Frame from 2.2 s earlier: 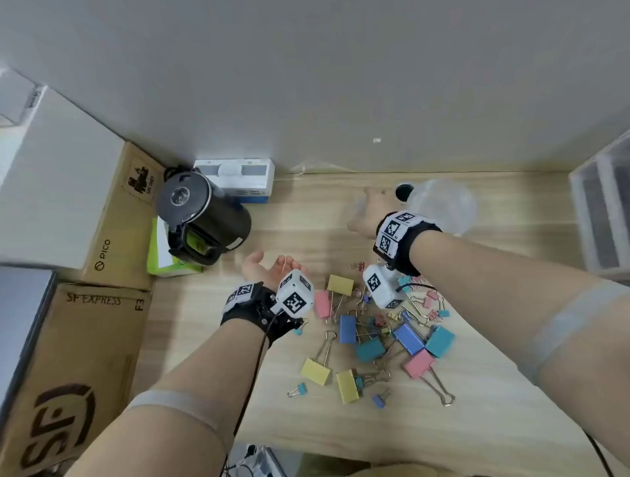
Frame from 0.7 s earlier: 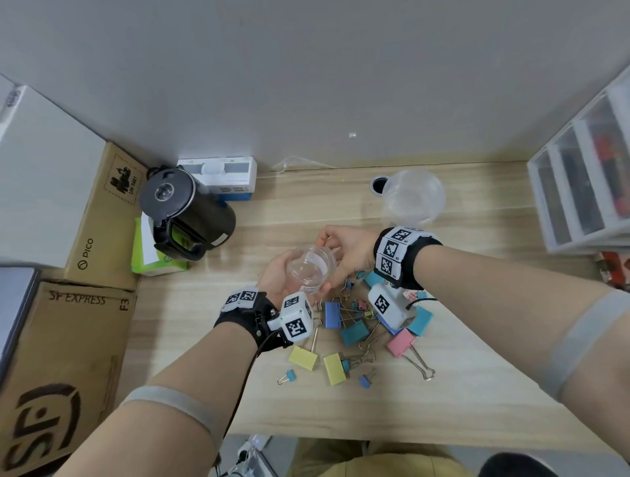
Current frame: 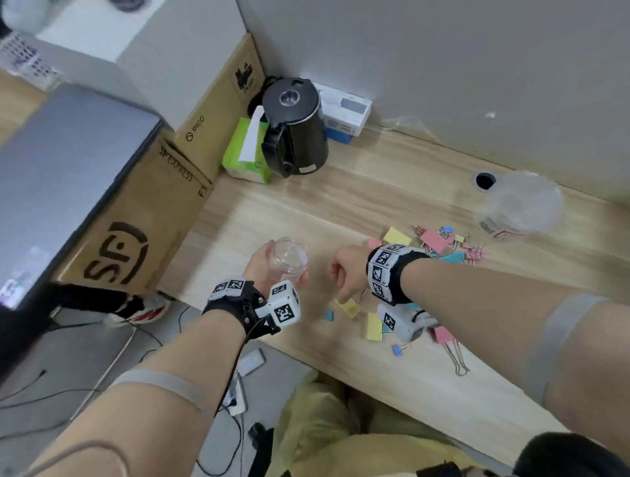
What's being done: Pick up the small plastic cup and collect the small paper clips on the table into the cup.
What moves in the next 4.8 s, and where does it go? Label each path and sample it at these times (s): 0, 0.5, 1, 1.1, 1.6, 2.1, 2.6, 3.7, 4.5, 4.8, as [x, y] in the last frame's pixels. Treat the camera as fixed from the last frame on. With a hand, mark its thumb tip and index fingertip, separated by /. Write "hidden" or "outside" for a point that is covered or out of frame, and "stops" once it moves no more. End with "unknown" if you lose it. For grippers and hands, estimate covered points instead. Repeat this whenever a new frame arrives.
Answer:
small clear plastic cup: [289, 257] [277, 288] [289, 258] [291, 257] [308, 247] [347, 249] [354, 273] [345, 279] stops
small teal binder clip: [343, 265] [343, 265] [339, 267] [338, 267] [342, 232] [351, 256] [355, 278] [348, 284] [350, 287] [345, 285]
left hand: [279, 244]/[303, 255] [271, 280]/[285, 282] [285, 249]/[303, 261] [286, 247]/[306, 261] [300, 234]/[316, 255] [344, 232]/[358, 247] [347, 256]/[364, 276] [339, 259]/[354, 279] [338, 261]/[353, 284] [338, 258]/[348, 283]
right hand: [338, 305]/[336, 283] [330, 312]/[322, 305] [346, 267]/[339, 258] [349, 263]/[348, 262] [341, 240]/[340, 233] [364, 245]/[363, 236] [398, 327]/[393, 317] [391, 309]/[380, 305] [402, 351]/[401, 348] [383, 309]/[388, 303]

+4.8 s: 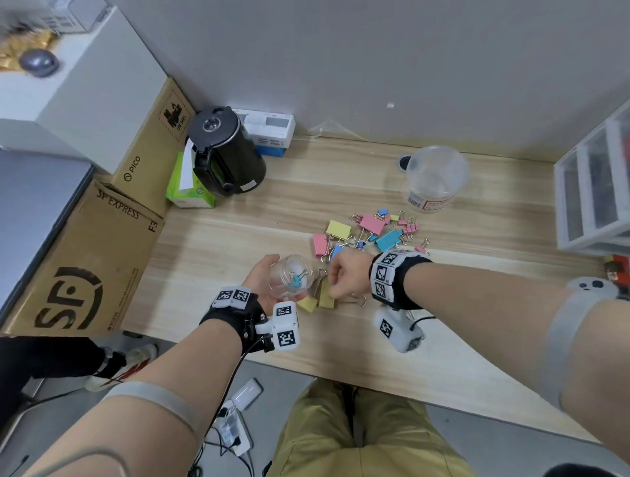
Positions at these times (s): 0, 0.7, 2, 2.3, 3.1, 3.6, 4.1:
small clear plastic cup: [292, 275] [301, 263] [315, 242] [307, 238] stops
left hand: [281, 255]/[297, 277] [302, 252]/[307, 254] [316, 225]/[334, 238] [303, 220]/[321, 234] stops
right hand: [330, 293]/[334, 287] [315, 258]/[297, 253] [370, 270]/[371, 262] [352, 266]/[359, 260] [349, 261]/[352, 261] [374, 269]/[369, 250] [372, 273]/[363, 244]

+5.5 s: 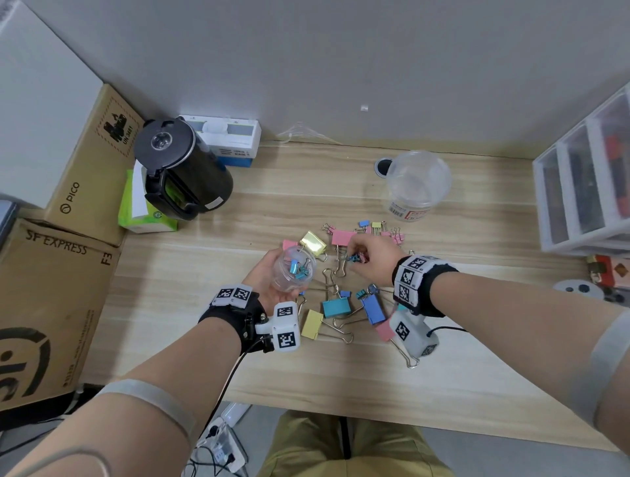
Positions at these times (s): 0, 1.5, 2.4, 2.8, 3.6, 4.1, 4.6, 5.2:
small clear plastic cup: [294, 269] [296, 281] [304, 277] [297, 276] [294, 274] [296, 274] [312, 270] [313, 271]
left hand: [287, 250]/[307, 268] [297, 266]/[308, 275] [304, 260]/[312, 271] [296, 259]/[306, 272] [292, 257]/[303, 272] [294, 256]/[306, 272] [307, 256]/[314, 264] [313, 256]/[321, 266]
right hand: [352, 265]/[351, 258] [385, 301]/[369, 282] [383, 287]/[382, 277] [380, 286]/[364, 283] [354, 293]/[338, 288] [360, 290]/[349, 285] [343, 258]/[338, 248] [377, 258]/[370, 255]

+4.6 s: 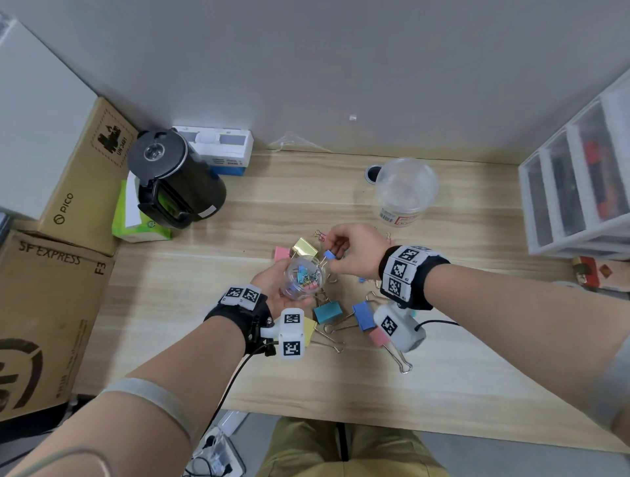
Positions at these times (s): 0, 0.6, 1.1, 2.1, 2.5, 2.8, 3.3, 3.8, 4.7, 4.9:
small clear plastic cup: [304, 276] [305, 277] [307, 280] [331, 275] [330, 272] [329, 272] [331, 270] [329, 273] stops
left hand: [299, 263]/[306, 270] [305, 262]/[313, 272] [310, 262]/[319, 277] [336, 257]/[346, 277] [333, 255]/[344, 276] [331, 255]/[343, 274] [333, 253]/[345, 272] [332, 254]/[343, 274] [334, 258]/[345, 279] [333, 259]/[344, 279]
right hand: [333, 264]/[328, 254] [368, 263]/[360, 260] [351, 274]/[345, 264] [389, 294]/[407, 265] [392, 281]/[392, 253] [386, 280]/[381, 263] [391, 281]/[389, 273] [396, 276]/[386, 274] [386, 276]/[389, 277] [388, 277]/[388, 278]

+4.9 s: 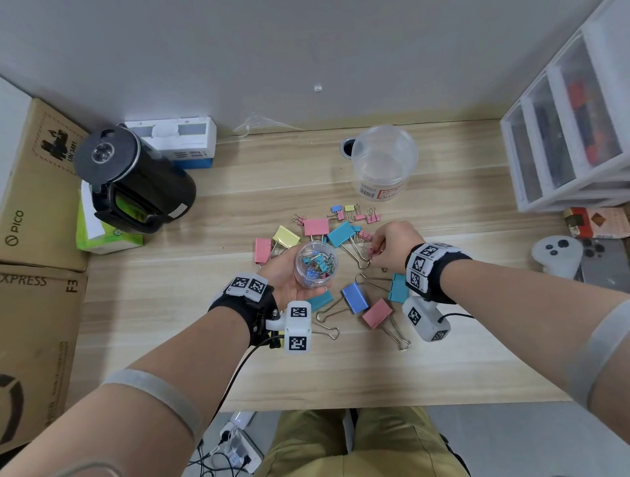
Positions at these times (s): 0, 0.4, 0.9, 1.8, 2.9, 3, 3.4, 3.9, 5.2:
left hand: [315, 245]/[329, 264] [315, 244]/[330, 264] [324, 242]/[331, 256] [316, 237]/[329, 257] [309, 232]/[322, 250] [310, 232]/[322, 250] [314, 235]/[325, 252] [313, 236]/[323, 246] [303, 244]/[323, 257]
right hand: [376, 255]/[375, 257] [371, 255]/[371, 250] [322, 251]/[321, 246] [368, 257]/[377, 209] [355, 240]/[350, 220] [354, 240]/[347, 221] [360, 244]/[354, 236] [332, 235]/[328, 225] [371, 253]/[379, 241]

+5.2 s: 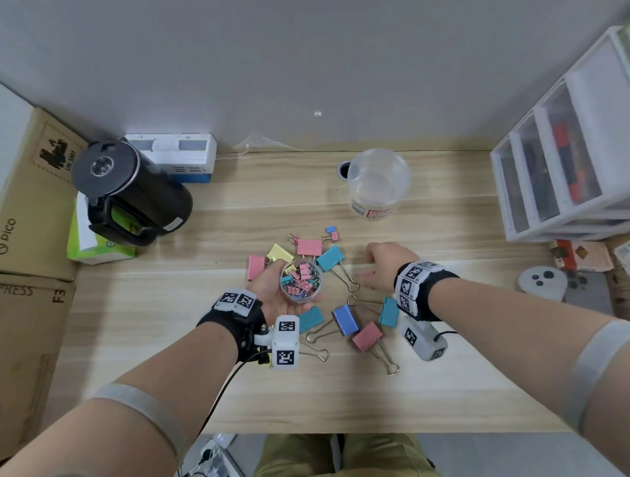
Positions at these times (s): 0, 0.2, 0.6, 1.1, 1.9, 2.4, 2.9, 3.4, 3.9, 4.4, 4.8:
small clear plastic cup: [300, 280] [292, 278] [273, 275] [265, 263] [257, 263] [255, 266] [257, 266] [259, 267] [257, 267] [258, 266] [262, 262]
small pink binder clip: [335, 237] [335, 237] [325, 231] [313, 224] [288, 236] [285, 233] [287, 227] [286, 232] [281, 233] [283, 231] [286, 220]
left hand: [297, 264]/[316, 277] [287, 257]/[307, 275] [266, 258]/[285, 272] [257, 250]/[278, 260] [251, 250]/[272, 260] [249, 254]/[269, 263] [249, 254]/[272, 265] [252, 255]/[272, 266] [251, 254]/[272, 264] [250, 254]/[272, 266] [251, 254]/[273, 261]
right hand: [364, 275]/[372, 264] [370, 266]/[369, 259] [338, 237]/[332, 220] [318, 228]/[308, 223] [282, 244]/[288, 234] [286, 242]/[288, 233] [294, 237]/[286, 229] [285, 241]/[287, 232] [286, 238]/[282, 237] [291, 238]/[284, 235] [288, 230]/[281, 224]

